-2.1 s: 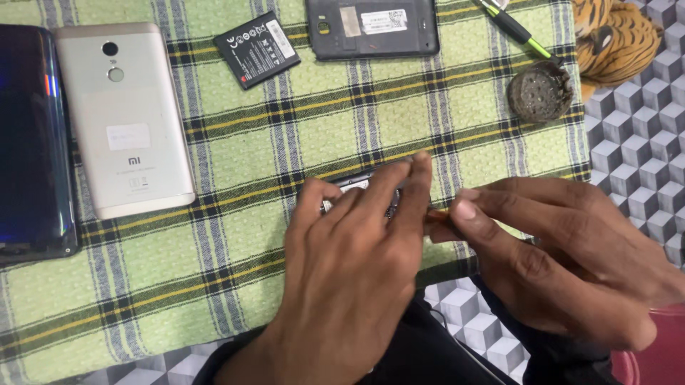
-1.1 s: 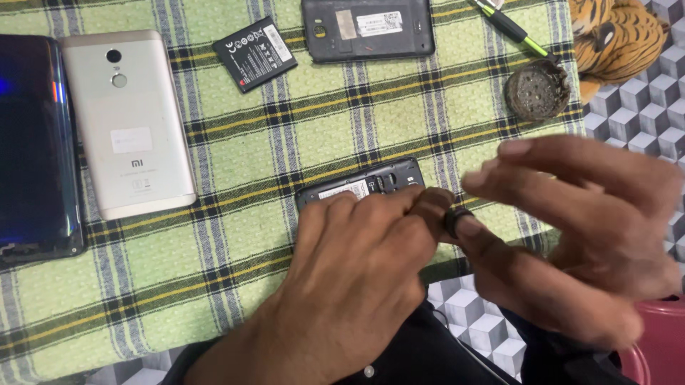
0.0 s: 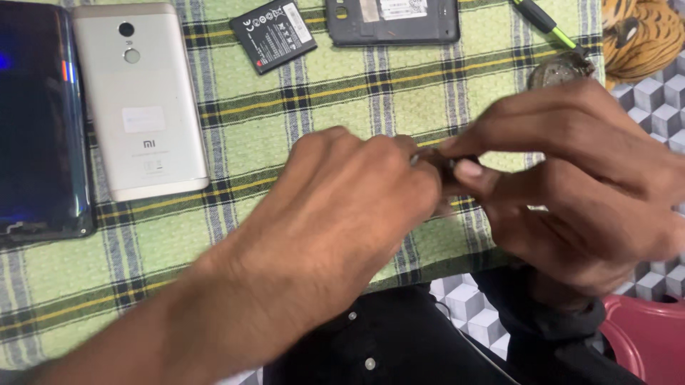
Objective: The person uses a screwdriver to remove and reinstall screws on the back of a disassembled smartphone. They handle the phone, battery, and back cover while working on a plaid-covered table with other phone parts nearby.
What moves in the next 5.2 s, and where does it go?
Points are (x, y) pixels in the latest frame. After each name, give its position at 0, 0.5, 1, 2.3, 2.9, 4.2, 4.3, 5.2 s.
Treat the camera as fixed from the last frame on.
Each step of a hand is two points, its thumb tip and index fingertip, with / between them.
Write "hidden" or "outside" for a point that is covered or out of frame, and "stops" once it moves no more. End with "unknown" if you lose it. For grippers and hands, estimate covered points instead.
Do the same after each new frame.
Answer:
black and orange screwdriver: (445, 171) (464, 199) (452, 208) (478, 211) (476, 212) (456, 226) (456, 224) (485, 197)
left hand: (405, 194)/(401, 205) (429, 211)/(424, 216) (400, 196)/(429, 222) (403, 193)/(450, 205) (456, 219)/(466, 226) (403, 213)/(440, 234) (424, 236)/(430, 245) (454, 191)/(455, 208)
right hand: (458, 174)/(491, 183) (482, 211)/(503, 217) (467, 222)/(494, 234) (513, 231)/(521, 229) (505, 232)/(522, 258) (459, 242)/(479, 251) (460, 251)/(480, 255) (500, 226)/(513, 217)

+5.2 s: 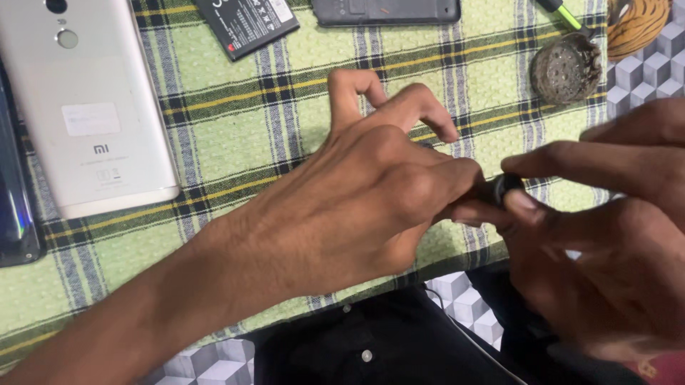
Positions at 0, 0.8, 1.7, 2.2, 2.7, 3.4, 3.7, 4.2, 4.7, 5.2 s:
black and orange screwdriver: (484, 191) (480, 194) (492, 204) (485, 176) (468, 212) (471, 165) (466, 179) (474, 187) (468, 184) (464, 197)
left hand: (453, 188)/(453, 205) (423, 188)/(441, 209) (438, 193)/(484, 189) (440, 185)/(452, 208) (456, 234)/(491, 195) (448, 181)/(450, 177) (428, 177)/(453, 197) (441, 188)/(466, 201) (400, 183)/(445, 194) (386, 200)/(414, 210)
right hand: (497, 220)/(513, 212) (490, 219)/(525, 211) (489, 235)/(491, 188) (494, 187)/(511, 193) (485, 222)/(509, 226) (489, 169)/(512, 187) (502, 183)/(518, 202) (480, 199)/(524, 214) (511, 197)/(525, 218) (488, 223)/(513, 224)

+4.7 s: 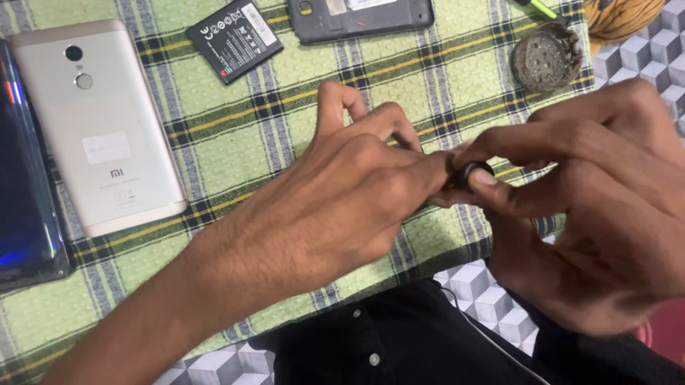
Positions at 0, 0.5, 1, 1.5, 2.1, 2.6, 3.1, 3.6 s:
black and orange screwdriver: (458, 178) (457, 191) (460, 163) (514, 144) (474, 257) (473, 224) (496, 315) (504, 305)
left hand: (394, 183)/(439, 190) (384, 201)/(413, 208) (391, 272)/(370, 226) (391, 253)/(375, 228) (393, 311)/(384, 267) (375, 307)/(360, 275) (431, 335)/(416, 292) (437, 338)/(405, 299)
right hand: (500, 187)/(513, 205) (480, 214)/(503, 213) (466, 154)/(517, 131) (531, 133)/(601, 113) (489, 224)/(562, 205) (582, 225)/(594, 176) (566, 330)/(566, 298) (507, 293)/(492, 254)

